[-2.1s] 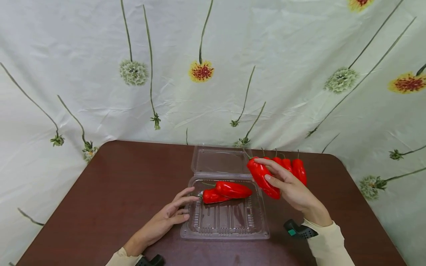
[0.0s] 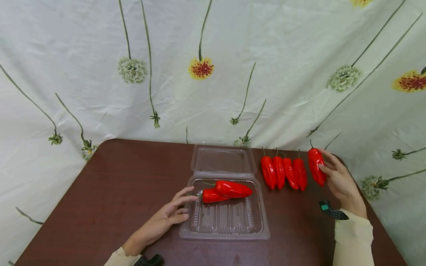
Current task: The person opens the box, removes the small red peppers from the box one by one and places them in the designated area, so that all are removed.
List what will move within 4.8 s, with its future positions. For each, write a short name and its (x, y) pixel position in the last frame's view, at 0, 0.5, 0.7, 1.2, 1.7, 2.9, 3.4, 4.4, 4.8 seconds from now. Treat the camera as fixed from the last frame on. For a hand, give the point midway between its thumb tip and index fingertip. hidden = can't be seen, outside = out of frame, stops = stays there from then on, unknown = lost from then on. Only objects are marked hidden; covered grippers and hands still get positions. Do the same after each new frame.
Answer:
red pepper: (317, 166) (319, 170) (318, 171) (318, 173) (315, 174) stops
right hand: (309, 155) (308, 159) (308, 161) (306, 162) (304, 164) (302, 167) (303, 167) (310, 161) (306, 155)

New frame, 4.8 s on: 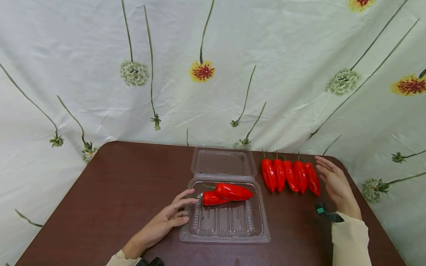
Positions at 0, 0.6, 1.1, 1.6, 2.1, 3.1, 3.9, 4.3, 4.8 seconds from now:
red pepper: (234, 192) (234, 192) (234, 192) (234, 192) (234, 192) (232, 199) (225, 213) (225, 213) (224, 217)
right hand: (306, 158) (282, 159) (260, 166) (242, 175) (230, 185) (222, 192) (221, 207) (219, 214) (217, 220)

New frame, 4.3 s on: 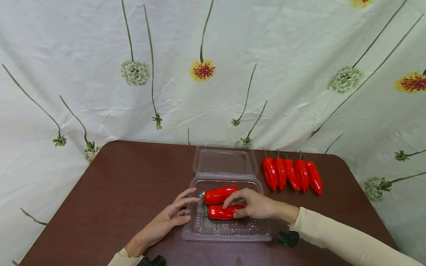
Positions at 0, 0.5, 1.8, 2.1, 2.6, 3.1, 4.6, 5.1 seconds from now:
red pepper: (226, 212) (225, 216) (226, 214) (226, 213) (231, 205) (241, 195) (281, 173) (300, 171)
right hand: (220, 213) (218, 219) (215, 215) (215, 212) (218, 201) (229, 190) (269, 165) (285, 159)

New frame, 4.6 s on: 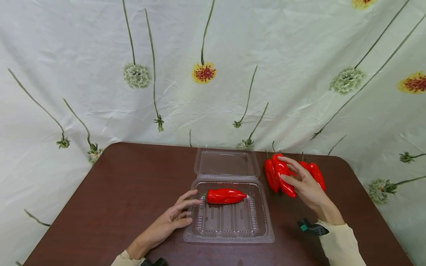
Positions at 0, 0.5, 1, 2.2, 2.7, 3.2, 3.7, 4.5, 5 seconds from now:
red pepper: (283, 174) (302, 172) (327, 171) (333, 179) (330, 179) (327, 178) (325, 178) stops
right hand: (271, 167) (287, 161) (313, 158) (321, 167) (318, 168) (316, 169) (313, 170) stops

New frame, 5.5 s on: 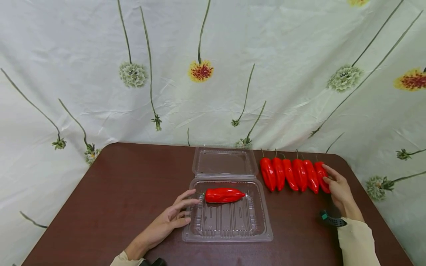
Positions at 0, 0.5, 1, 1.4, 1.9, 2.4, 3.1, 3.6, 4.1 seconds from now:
red pepper: (224, 195) (224, 195) (224, 195) (224, 195) (224, 195) (224, 195) (223, 195) (222, 199) (223, 208)
right hand: (313, 169) (313, 170) (313, 162) (292, 157) (256, 161) (224, 180) (212, 194) (212, 202) (213, 208)

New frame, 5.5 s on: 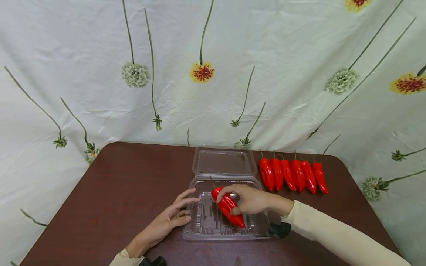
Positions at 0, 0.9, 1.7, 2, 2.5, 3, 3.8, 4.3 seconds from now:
red pepper: (228, 207) (250, 182) (279, 172) (293, 169) (313, 168) (325, 169) (331, 172) (330, 176)
right hand: (217, 208) (240, 180) (270, 169) (283, 164) (302, 162) (313, 163) (322, 168) (322, 172)

